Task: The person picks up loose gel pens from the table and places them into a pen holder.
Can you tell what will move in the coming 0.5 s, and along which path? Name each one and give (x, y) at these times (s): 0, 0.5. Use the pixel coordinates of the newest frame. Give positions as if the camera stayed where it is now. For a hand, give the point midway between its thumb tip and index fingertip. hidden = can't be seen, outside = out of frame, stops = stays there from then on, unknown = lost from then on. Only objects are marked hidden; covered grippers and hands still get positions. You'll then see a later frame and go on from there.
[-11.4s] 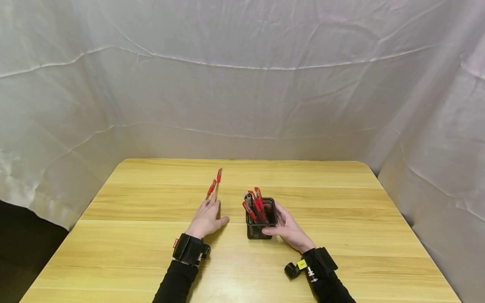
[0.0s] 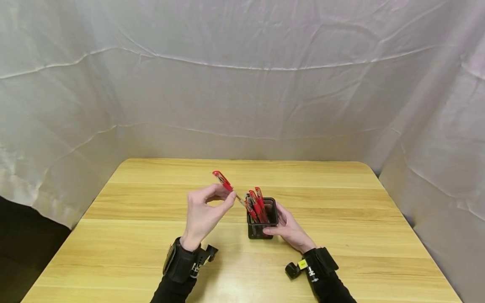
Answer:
red gel pen: (231, 190) (240, 196)
left hand: (235, 195) (243, 201)

